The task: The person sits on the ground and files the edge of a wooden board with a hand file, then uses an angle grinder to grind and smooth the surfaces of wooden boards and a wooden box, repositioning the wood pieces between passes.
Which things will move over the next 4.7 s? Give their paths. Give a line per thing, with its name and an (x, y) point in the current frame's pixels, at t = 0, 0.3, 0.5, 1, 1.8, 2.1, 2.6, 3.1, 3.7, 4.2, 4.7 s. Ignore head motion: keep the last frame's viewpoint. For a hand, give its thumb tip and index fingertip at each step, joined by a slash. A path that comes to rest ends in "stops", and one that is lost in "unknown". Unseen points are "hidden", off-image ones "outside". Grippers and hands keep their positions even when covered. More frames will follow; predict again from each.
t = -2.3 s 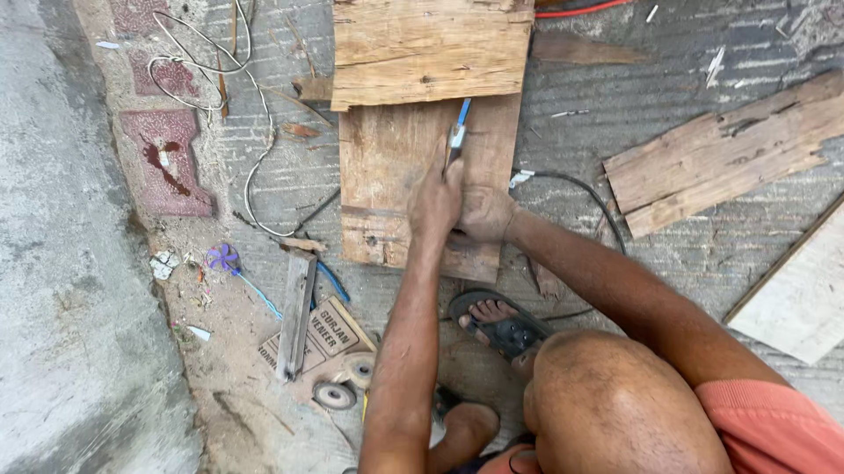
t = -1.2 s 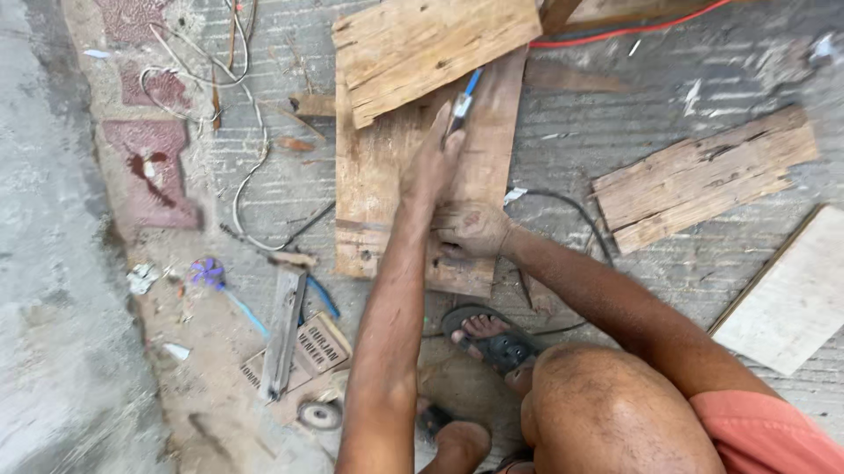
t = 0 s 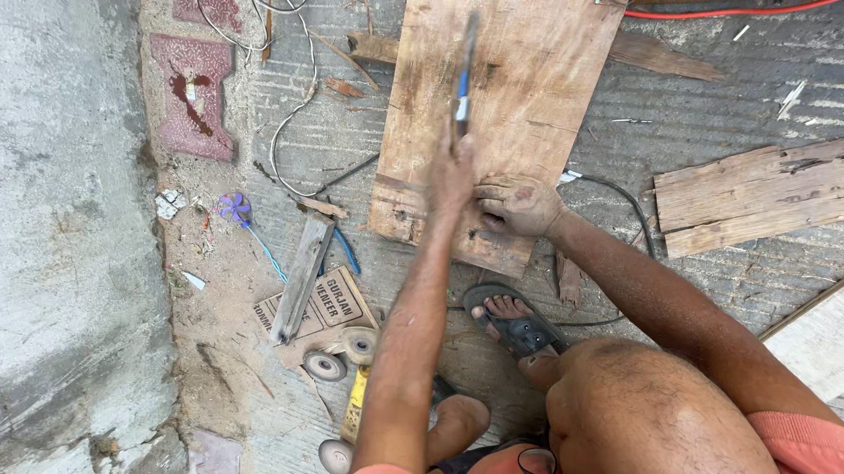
hand file with blue band and wooden handle: (463, 92) (585, 83) (552, 82) (539, 76) (555, 80) (382, 199) (388, 247) (396, 251) (404, 251) (410, 252) (401, 249)
left hand: (468, 141)/(441, 120) (562, 133)/(546, 97) (539, 137)/(517, 104) (525, 134)/(503, 104) (542, 110)/(531, 104) (394, 234)/(371, 224) (404, 280)/(391, 274) (414, 282)/(406, 280) (428, 282)/(420, 283) (436, 284)/(429, 290) (429, 282)/(433, 281)
right hand: (487, 216)/(481, 204) (484, 215)/(485, 199) (487, 218)/(493, 201) (489, 220)/(493, 203) (483, 200)/(480, 185) (482, 201)/(477, 187) (486, 195)/(478, 154) (508, 251)/(505, 202) (430, 233)/(411, 212) (437, 219)/(425, 210) (529, 135)/(549, 108)

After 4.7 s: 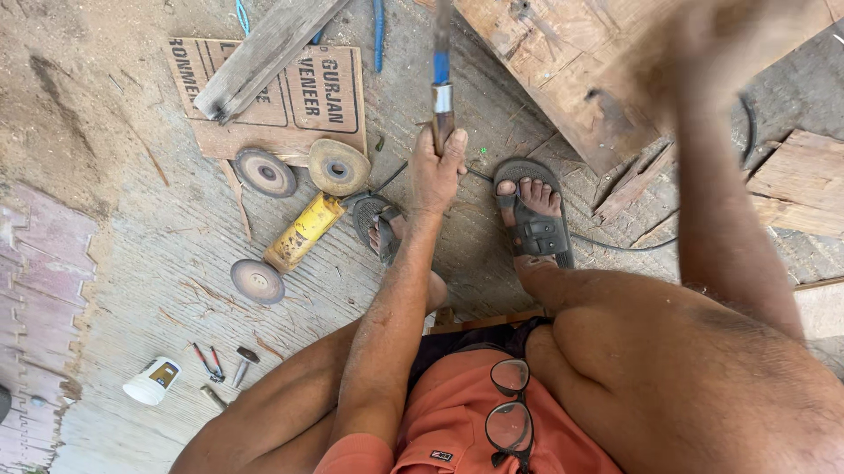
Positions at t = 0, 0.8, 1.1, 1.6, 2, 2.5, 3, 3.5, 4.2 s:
hand file with blue band and wooden handle: (442, 71) (504, 82) (495, 77) (489, 40) (479, 55) (477, 73) (475, 78) (466, 61) (468, 84)
large plywood board: (626, 53) (641, 58) (660, 33) (665, 16) (671, 14) (649, 36) (663, 27) (648, 42) (656, 34)
left hand: (462, 134)/(455, 133) (489, 145)/(475, 105) (487, 134)/(470, 97) (483, 116)/(460, 75) (473, 119)/(448, 80) (468, 138)/(446, 98) (467, 141)/(448, 98) (457, 139)/(435, 102) (456, 158)/(436, 121)
right hand: (703, 3)/outside (738, 23)/(838, 14) (740, 16)/(843, 0) (737, 15)/(833, 7) (738, 15)/(841, 1) (743, 14)/outside (740, 4)/(836, 5) outside (735, 4)/outside

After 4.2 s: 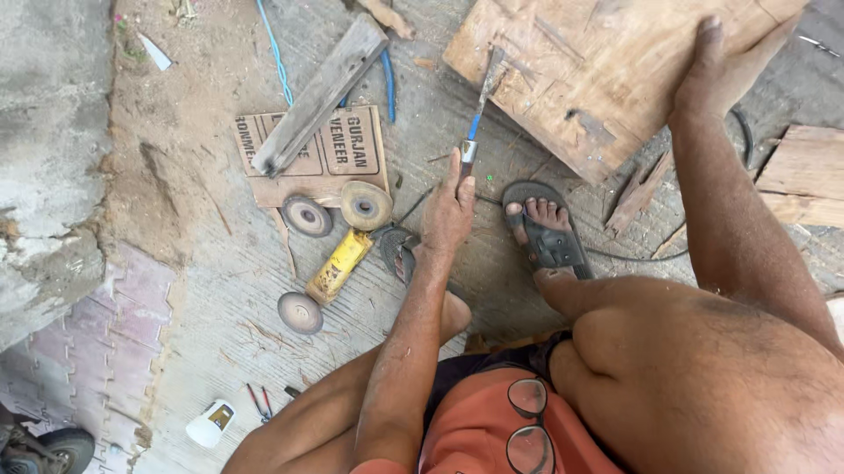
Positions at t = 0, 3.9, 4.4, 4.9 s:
hand file with blue band and wooden handle: (475, 126) (529, 201) (526, 207) (499, 203)
large plywood board: (613, 63) hidden hidden (559, 99)
left hand: (470, 190)/(450, 161) (501, 242)/(499, 210) (504, 240)/(505, 207) (480, 238)/(473, 208)

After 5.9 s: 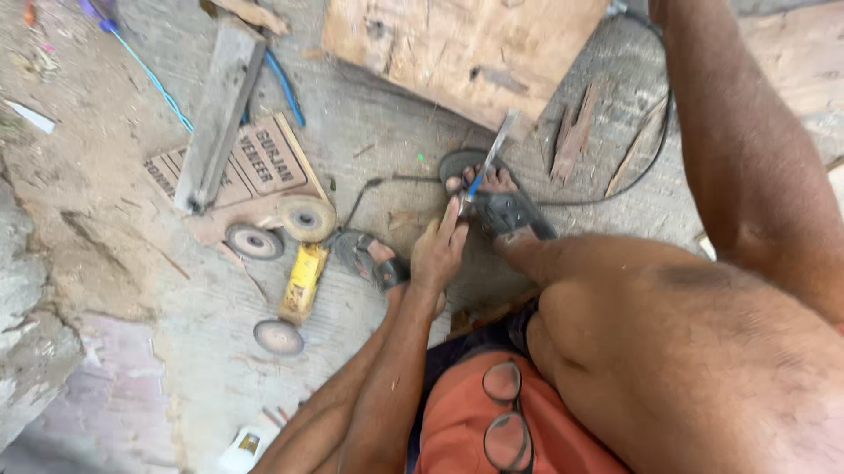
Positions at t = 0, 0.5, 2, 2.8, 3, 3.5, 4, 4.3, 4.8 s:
hand file with blue band and wooden handle: (476, 183) (489, 155) (401, 124) (384, 88) (350, 43) (331, 105) (385, 154) (386, 136) (397, 126)
large plywood board: (464, 46) (459, 50) hidden (532, 2) outside (545, 34) (541, 28) (543, 54) (472, 94)
left hand: (473, 218)/(469, 193) (472, 213)/(461, 184) (420, 174)/(401, 153) (427, 135)/(417, 139) (397, 92)/(388, 99) (366, 158)/(362, 149) (406, 201)/(385, 184) (404, 188)/(380, 169) (421, 172)/(394, 154)

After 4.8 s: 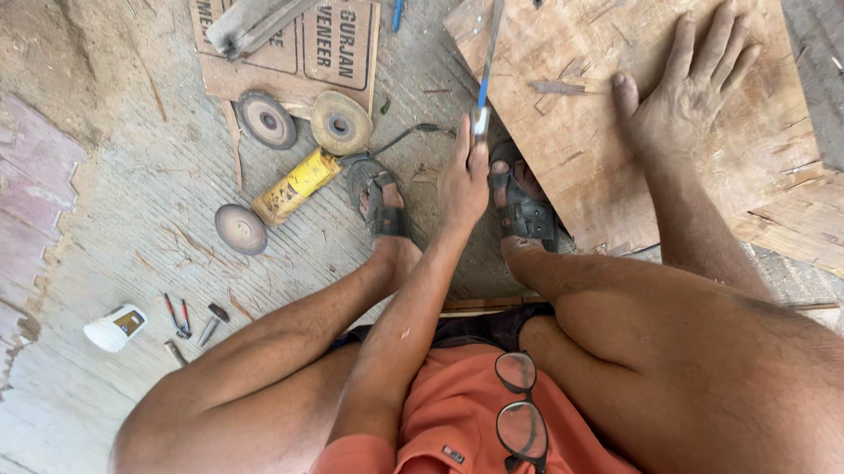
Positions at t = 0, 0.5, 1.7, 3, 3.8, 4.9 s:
hand file with blue band and wooden handle: (484, 92) (475, 112) (469, 108) (478, 89) (495, 84) (514, 37)
left hand: (482, 147)/(463, 117) (475, 167)/(452, 137) (481, 151)/(465, 124) (484, 151)/(460, 123) (498, 136)/(479, 105) (504, 105)/(484, 66)

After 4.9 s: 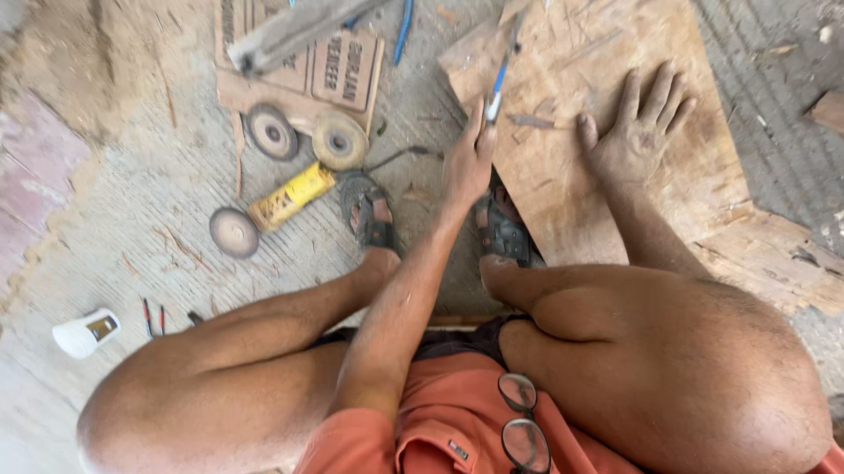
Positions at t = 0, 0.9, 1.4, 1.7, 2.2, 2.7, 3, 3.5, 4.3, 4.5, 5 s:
hand file with blue band and wooden handle: (500, 80) (532, 55) (472, 141) (469, 140) (479, 104) (477, 120) (473, 135) (474, 100) (453, 143) (459, 128) (459, 149)
left hand: (489, 138)/(473, 103) (514, 113)/(501, 73) (469, 182)/(452, 155) (472, 181)/(452, 158) (479, 155)/(458, 130) (477, 163)/(459, 137) (478, 166)/(459, 142) (474, 155)/(455, 130) (459, 185)/(439, 162) (462, 179)/(443, 157) (460, 189)/(440, 163)
right hand: (583, 114)/(636, 75) (579, 123)/(631, 86) (585, 121)/(638, 79) (593, 123)/(645, 76) (598, 124)/(644, 76) (593, 119)/(639, 77) (589, 116)/(639, 77) (588, 116)/(639, 75) (600, 123)/(650, 73) stops

